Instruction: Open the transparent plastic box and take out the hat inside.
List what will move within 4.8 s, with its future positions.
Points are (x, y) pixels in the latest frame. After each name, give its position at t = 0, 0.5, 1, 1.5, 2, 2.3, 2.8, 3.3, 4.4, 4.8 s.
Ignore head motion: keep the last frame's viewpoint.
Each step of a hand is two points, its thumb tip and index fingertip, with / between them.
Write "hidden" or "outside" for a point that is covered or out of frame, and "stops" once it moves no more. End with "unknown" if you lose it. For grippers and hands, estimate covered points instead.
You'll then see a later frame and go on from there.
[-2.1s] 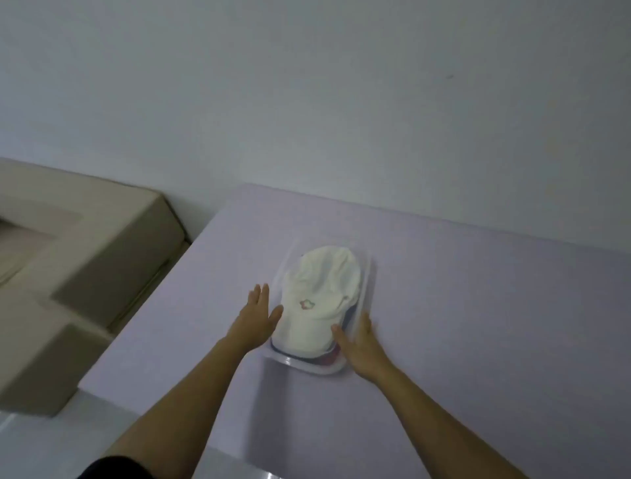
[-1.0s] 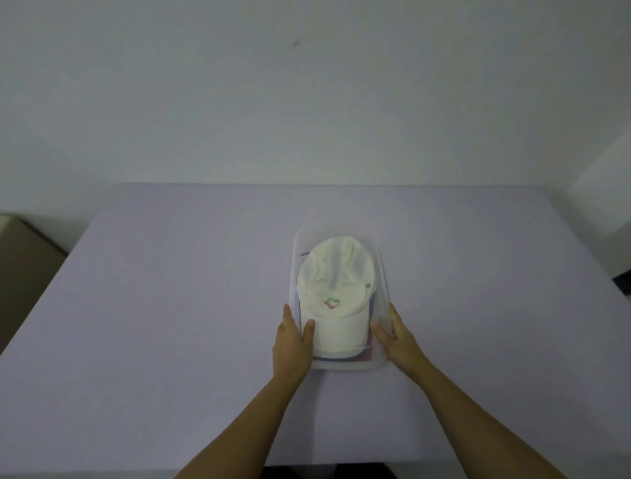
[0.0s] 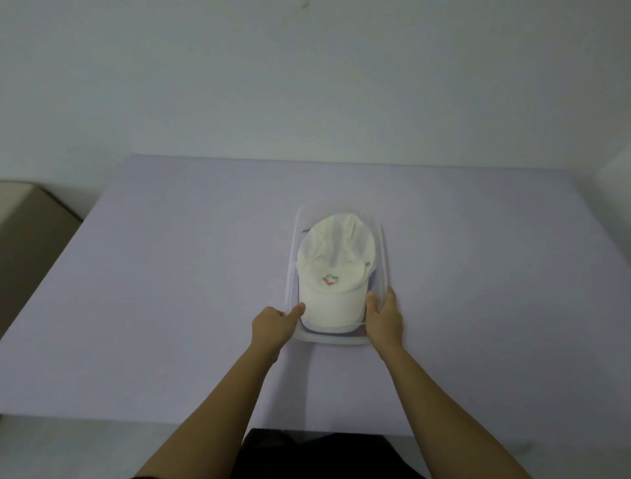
transparent plastic lid: (338, 272) (338, 271) (337, 257) (236, 264) (252, 279) (253, 280) (250, 275) stops
white cap with colorful logo: (335, 272) (335, 272) (335, 272) (335, 272) (335, 272) (335, 272) (335, 272) (327, 263) (426, 226) (426, 223)
left hand: (302, 303)/(282, 324) (301, 300)/(286, 314) (290, 285)/(280, 276) (185, 297)/(185, 287) (218, 309)/(200, 299) (214, 313)/(205, 307) (293, 273)/(278, 257) (292, 273)/(285, 263) stops
right hand: (373, 292)/(390, 286) (373, 291)/(389, 285) (407, 283)/(389, 287) (380, 307)/(387, 290) (381, 309)/(387, 290) (380, 312)/(388, 290) (348, 298)/(367, 287) (333, 276)/(345, 274) (442, 236)/(457, 238) (371, 244)/(378, 233)

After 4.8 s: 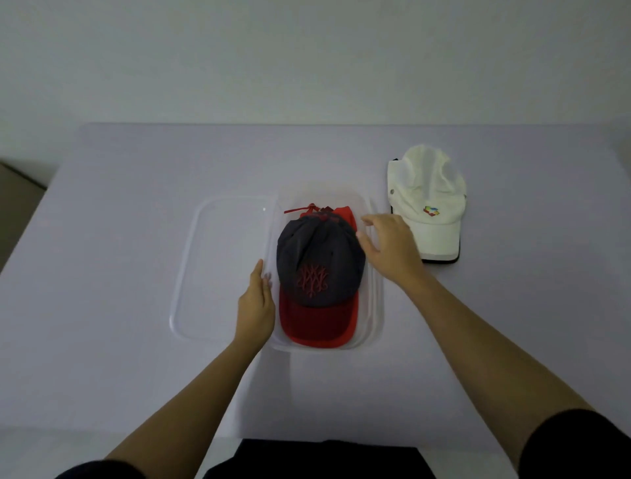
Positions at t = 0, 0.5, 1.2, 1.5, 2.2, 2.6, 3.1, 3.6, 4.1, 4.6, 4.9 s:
dark gray cap with maroon brim: (319, 275) (304, 269) (465, 325) (442, 321) (442, 332) stops
red cap with black patch: (343, 217) (343, 217) (343, 217) (343, 217) (343, 217) (316, 274) (317, 234) (531, 206) (530, 242) (545, 238) (545, 238)
left hand: (265, 277)/(260, 261) (266, 275)/(255, 256) (453, 319)/(424, 274) (437, 316)/(407, 287) (360, 262)/(336, 236) (306, 259)/(279, 244) (333, 192)/(315, 209) (571, 159)/(551, 164) (458, 288)/(439, 253) (458, 305)/(441, 268) (435, 382)/(416, 340)
right hand: (356, 235)/(367, 219) (326, 239)/(332, 229) (504, 290)/(503, 278) (457, 311)/(473, 284) (445, 312)/(457, 286) (444, 311)/(457, 285) (453, 309)/(461, 285) (553, 289)/(535, 271) (570, 287)/(558, 282) (510, 340)/(520, 315) (464, 417)/(475, 365)

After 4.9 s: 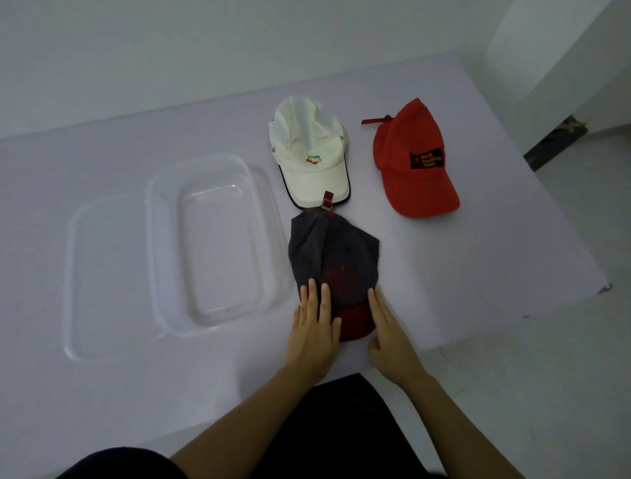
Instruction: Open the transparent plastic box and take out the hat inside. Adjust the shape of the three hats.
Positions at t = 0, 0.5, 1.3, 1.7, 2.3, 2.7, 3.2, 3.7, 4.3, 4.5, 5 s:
dark gray cap with maroon brim: (335, 274) (338, 272) (346, 251) (337, 252) (349, 238) (349, 239) (343, 224) (341, 225) (345, 222) (351, 222) (355, 252)
left hand: (338, 315)/(318, 284) (365, 341)/(323, 279) (333, 295)/(334, 252) (325, 313)/(332, 254) (354, 274)/(341, 233) (352, 273)/(338, 230) (323, 264)/(311, 233) (330, 274)/(332, 220) (344, 270)/(333, 221) (350, 288)/(352, 229) (352, 209)/(323, 177)
right hand: (374, 336)/(372, 289) (379, 326)/(384, 284) (392, 301)/(402, 293) (376, 276)/(384, 283) (376, 276)/(368, 226) (371, 273)/(369, 223) (367, 260)/(365, 209) (369, 260)/(370, 208) (362, 268)/(368, 214) (381, 266)/(383, 209) (373, 280)/(368, 241)

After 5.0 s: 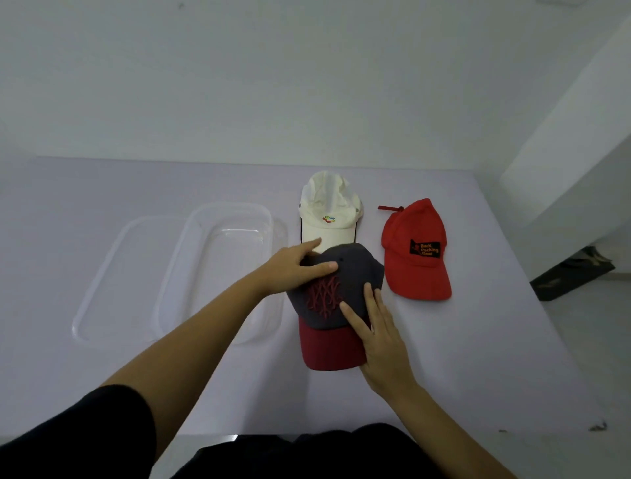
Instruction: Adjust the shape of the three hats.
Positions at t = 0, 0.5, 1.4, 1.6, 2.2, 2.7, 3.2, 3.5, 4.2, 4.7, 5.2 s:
dark gray cap with maroon brim: (333, 304) (332, 301) (356, 307) (344, 317) (337, 320) (335, 317) (333, 306) (336, 305) (391, 294) stops
red cap with black patch: (416, 249) (416, 249) (416, 249) (416, 249) (416, 249) (416, 249) (416, 249) (416, 249) (421, 249) (426, 290) (427, 288)
left hand: (338, 266)/(324, 237) (332, 254)/(336, 249) (350, 263)/(346, 269) (340, 276)/(339, 282) (320, 282)/(312, 292) (310, 288)/(304, 299) (307, 273)/(303, 282) (306, 266)/(303, 280) (406, 301)/(401, 269) (410, 346)/(406, 326) (430, 335)/(400, 290)
right hand: (344, 336)/(344, 295) (359, 349)/(345, 305) (386, 261)/(378, 271) (369, 273)/(370, 286) (367, 287)/(365, 300) (360, 291)/(353, 297) (361, 284)/(356, 293) (361, 277)/(358, 281) (428, 308)/(442, 272) (438, 345)/(444, 313) (439, 337)/(446, 307)

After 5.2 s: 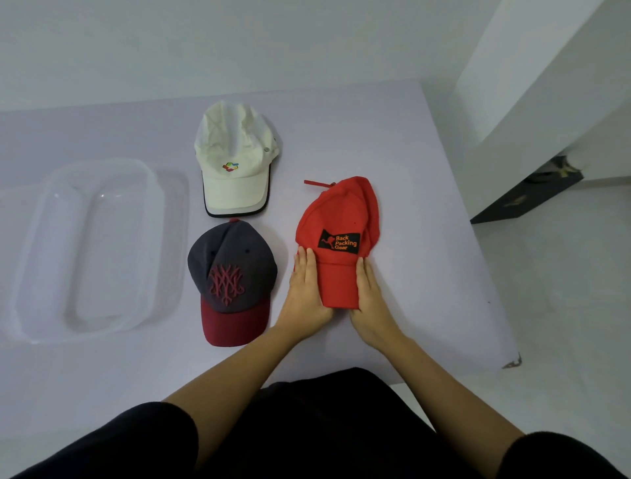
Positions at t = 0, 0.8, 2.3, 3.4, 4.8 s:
red cap with black patch: (338, 242) (333, 247) (340, 250) (351, 263) (337, 295)
left hand: (338, 295)/(307, 247) (339, 298)/(309, 254) (318, 291)/(309, 262) (346, 237)/(326, 205) (341, 226)/(326, 250)
right hand: (350, 295)/(363, 259) (331, 298)/(351, 257) (336, 300)/(347, 267) (374, 318)/(356, 280) (361, 256)/(361, 259)

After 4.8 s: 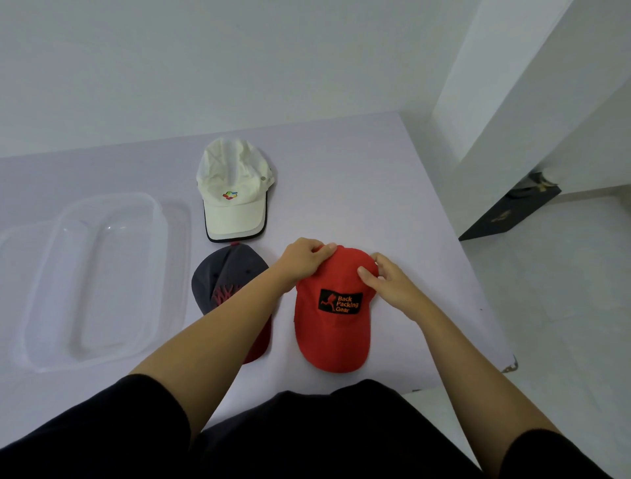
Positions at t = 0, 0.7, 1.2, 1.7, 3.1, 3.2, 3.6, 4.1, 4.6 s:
white cap with colorful logo: (234, 190) (234, 190) (234, 190) (234, 190) (234, 190) (234, 190) (234, 190) (218, 182) (218, 179)
red cap with black patch: (335, 307) (338, 299) (346, 294) (340, 291) (338, 296) (329, 306) stops
left hand: (336, 242)/(323, 265) (321, 246)/(313, 251) (316, 248)/(314, 254) (311, 245)/(313, 256) (309, 241)/(306, 247) (300, 223)/(294, 233) (254, 194)/(248, 201) (204, 210)/(206, 210) (220, 239)/(216, 197)
right hand: (356, 269)/(356, 272) (368, 256)/(361, 260) (373, 256)/(379, 267) (367, 250)/(371, 263) (363, 239)/(365, 239) (369, 227)/(376, 221) (312, 194)/(320, 177) (246, 209)/(250, 186) (257, 231)/(249, 191)

